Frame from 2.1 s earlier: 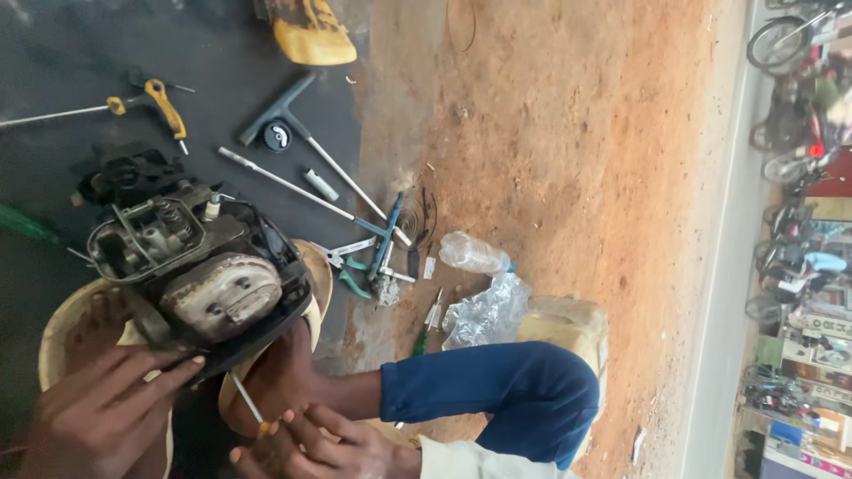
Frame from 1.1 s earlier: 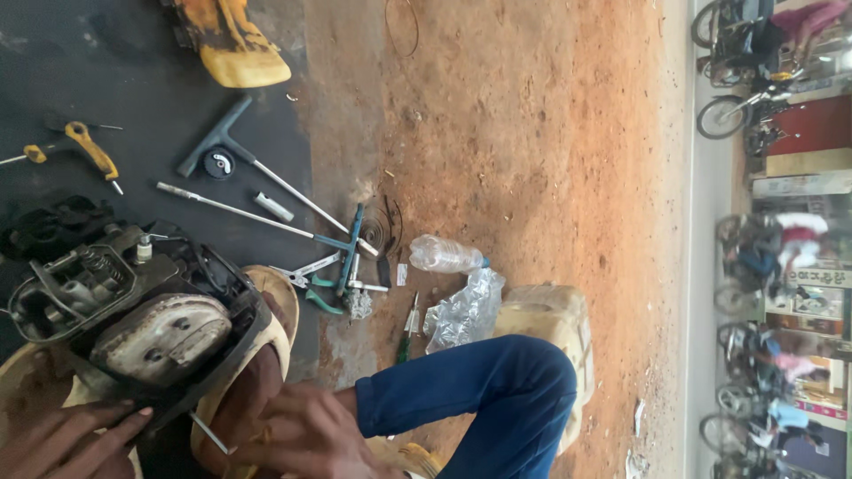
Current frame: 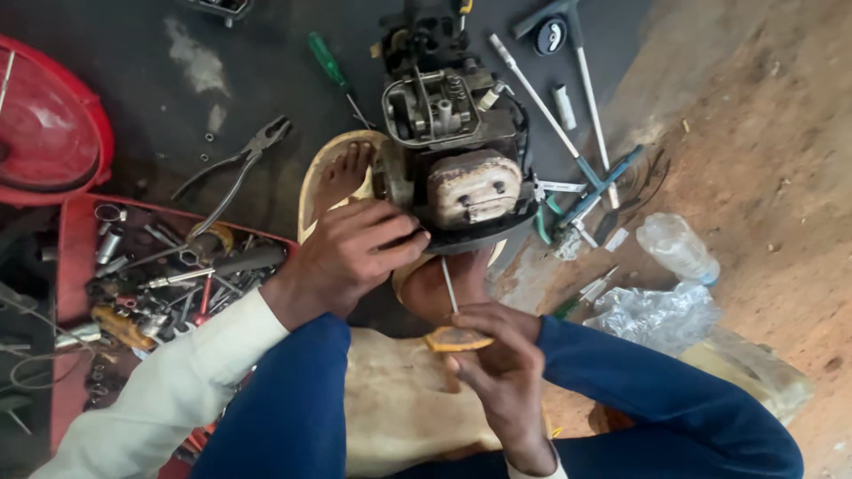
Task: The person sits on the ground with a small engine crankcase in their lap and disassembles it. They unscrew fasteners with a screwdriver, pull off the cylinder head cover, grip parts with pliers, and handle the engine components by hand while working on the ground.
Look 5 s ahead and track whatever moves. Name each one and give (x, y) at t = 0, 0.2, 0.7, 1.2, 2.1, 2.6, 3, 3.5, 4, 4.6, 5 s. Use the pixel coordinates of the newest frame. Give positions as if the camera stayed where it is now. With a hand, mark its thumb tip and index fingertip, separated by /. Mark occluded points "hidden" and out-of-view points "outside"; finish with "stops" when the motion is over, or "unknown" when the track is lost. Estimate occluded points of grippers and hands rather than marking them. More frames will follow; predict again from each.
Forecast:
small engine with muffler: (453, 144) (449, 135) (459, 118) (469, 109) stops
short orange T-handle driver: (457, 333) (470, 321) (483, 319) (490, 314) (484, 313) (482, 317) (483, 318) (494, 316) (487, 311) (486, 316) (495, 318)
left hand: (395, 270)/(421, 239) (404, 255)/(417, 243) (409, 248)/(423, 234) (418, 242)/(436, 223) (421, 237)/(434, 220) (421, 239)/(436, 228) stops
right hand: (448, 356)/(461, 319) (459, 338)/(487, 310) (486, 326)/(523, 289) (489, 324)/(518, 277) (485, 327)/(498, 289) (475, 341)/(492, 300) (474, 339)/(495, 292) (502, 324)/(531, 280) (474, 336)/(507, 306) (478, 338)/(498, 301) (522, 319)/(507, 296)

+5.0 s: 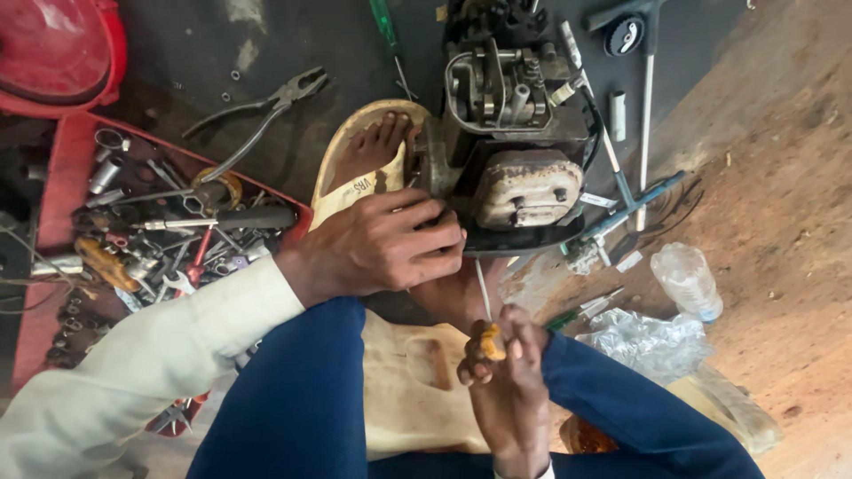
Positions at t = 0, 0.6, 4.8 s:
short orange T-handle driver: (491, 338) (485, 339) (602, 158)
left hand: (433, 257)/(451, 250) (430, 256)/(448, 249) outside
right hand: (519, 346)/(506, 317) (505, 354)/(496, 305) (607, 204)/(613, 180)

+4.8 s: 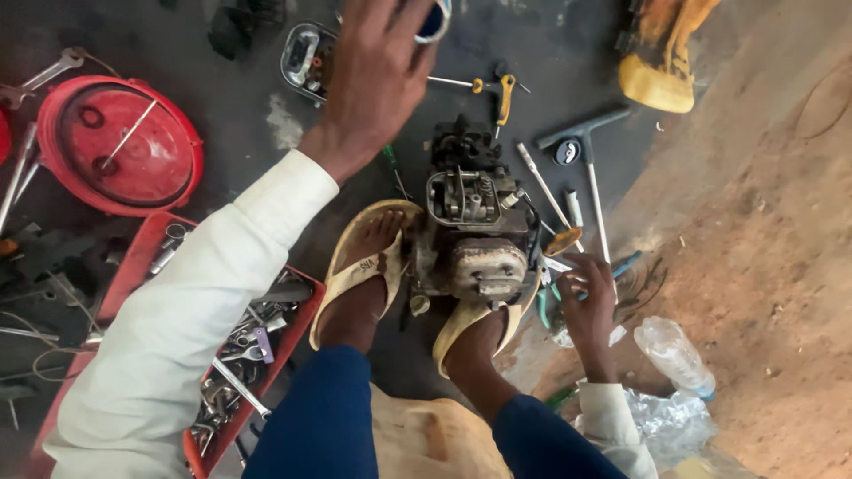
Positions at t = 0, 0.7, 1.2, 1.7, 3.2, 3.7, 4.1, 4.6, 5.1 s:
small engine with muffler: (473, 224) (473, 224) (473, 224) (473, 224) (475, 218) (477, 213) (494, 171) (484, 222) (483, 225)
small steel cup: (427, 19) outside hidden hidden hidden hidden hidden hidden hidden
left hand: (427, 41)/outside (254, 26)/outside unknown
right hand: (562, 273)/(564, 253) (537, 268)/(542, 243) (534, 268)/(535, 245) (549, 273)/(552, 250) (500, 308)/(538, 222) (502, 289)/(532, 213) (530, 233)/(558, 168) (537, 245)/(544, 181) (501, 124)/(498, 72)

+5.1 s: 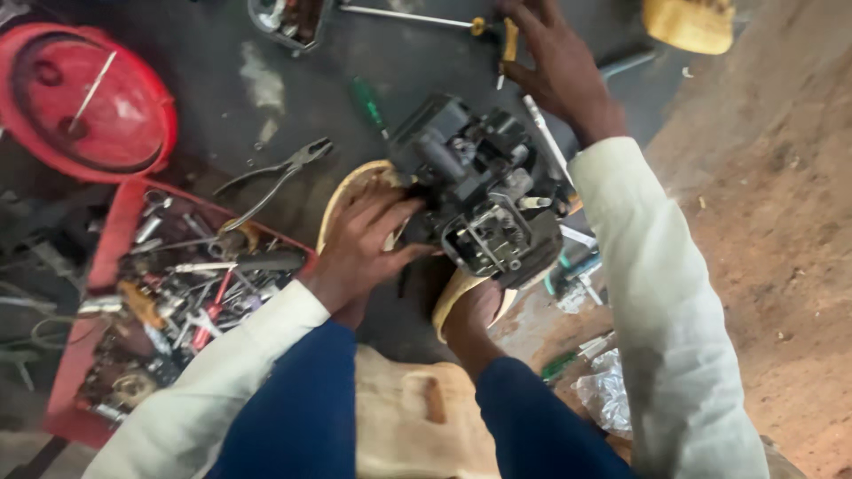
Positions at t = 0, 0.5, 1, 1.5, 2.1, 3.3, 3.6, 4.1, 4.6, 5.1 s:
small engine with muffler: (477, 189) (463, 190) (471, 189) (467, 186) (467, 185) (465, 186) (462, 185) (471, 186) (473, 191) (494, 167)
long yellow and black T-handle driver: (459, 23) (617, 69) (706, 385) (622, 337) (606, 345) (683, 278) (749, 218) (579, 133) stops
left hand: (429, 249)/(423, 205) (427, 303)/(432, 261) (435, 292)/(442, 244) (419, 278)/(440, 241) (406, 267)/(441, 245) (419, 281)/(436, 270) (422, 293)/(436, 282) (435, 282)/(432, 278) (449, 283)/(454, 274) (503, 272)/(511, 251)
right hand: (496, 71)/(492, 5) (591, 80)/(623, 37) (479, 253)/(459, 237) (662, 384)/(684, 360) (625, 385)/(637, 356) (479, 261)/(467, 239) (469, 253)/(451, 233) (548, 212)/(607, 143) (495, 272)/(552, 214) (543, 189)/(575, 130)

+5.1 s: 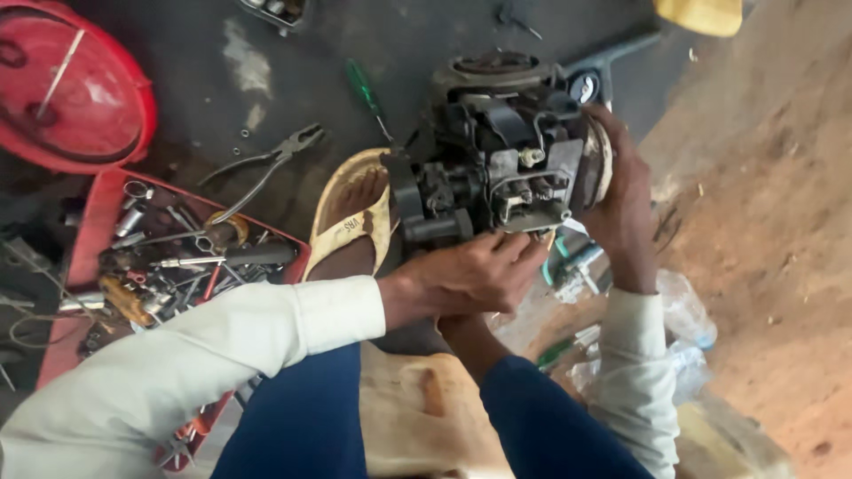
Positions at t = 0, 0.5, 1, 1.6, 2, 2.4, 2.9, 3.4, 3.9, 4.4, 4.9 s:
small engine with muffler: (499, 153) (497, 160) (508, 163) (513, 160) (509, 156) (506, 158) (496, 156) (449, 153) (444, 146) (450, 144) (444, 147)
round black cam gear: (584, 87) (584, 87) (584, 87) (588, 95) (604, 160) (600, 235) (554, 249) (439, 256) (458, 247) (459, 223) (452, 222)
left hand: (513, 265)/(522, 243) (483, 275)/(506, 254) (490, 265)/(523, 250) (486, 257)/(518, 255) (476, 261)/(510, 250) (465, 270)/(498, 252) (453, 269)/(488, 249) (407, 247)/(434, 221) (415, 239)/(441, 220) (410, 244)/(438, 237) (403, 241)/(430, 229)
right hand: (553, 177)/(590, 113) (632, 213)/(673, 157) (642, 226)/(648, 214) (614, 111)/(647, 69) (642, 182)/(673, 169) (641, 256)/(668, 260) (585, 277)/(608, 259) (505, 301)/(522, 278) (523, 297)/(537, 269) (512, 268)/(520, 244) (513, 265)/(519, 243)

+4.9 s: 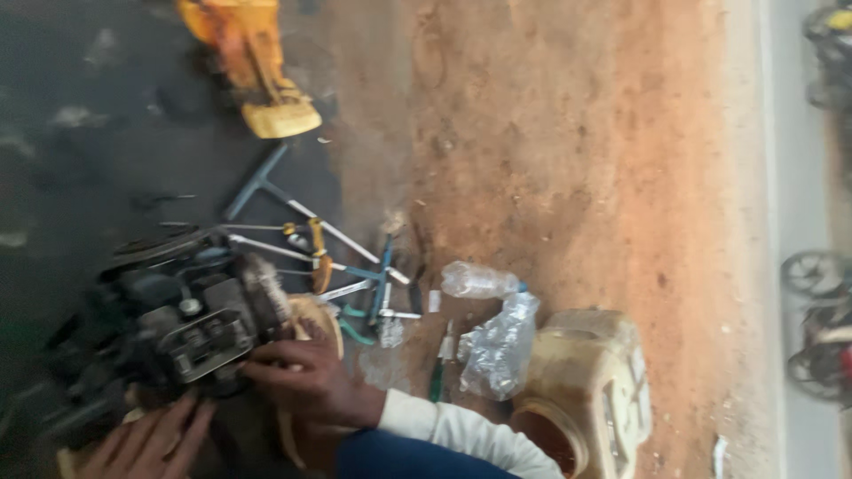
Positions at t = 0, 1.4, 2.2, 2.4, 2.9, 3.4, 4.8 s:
small engine with muffler: (173, 326) (160, 320) (143, 327) (142, 326) (147, 322) (150, 321) (151, 328)
round black cam gear: (229, 379) (265, 364) (254, 371) (253, 368) (255, 369) (262, 367) (277, 358)
left hand: (190, 435)/(213, 401) (198, 427)/(207, 398) (184, 431)/(197, 387) (183, 431)/(193, 388) (199, 424)/(206, 388) (212, 427)/(214, 391) (229, 383)/(211, 361)
right hand: (269, 384)/(249, 367) (265, 373)/(249, 359) (247, 385)/(238, 365) (239, 386)/(249, 362) (245, 391)/(252, 387) (260, 395)/(252, 389) (259, 368)/(259, 355)

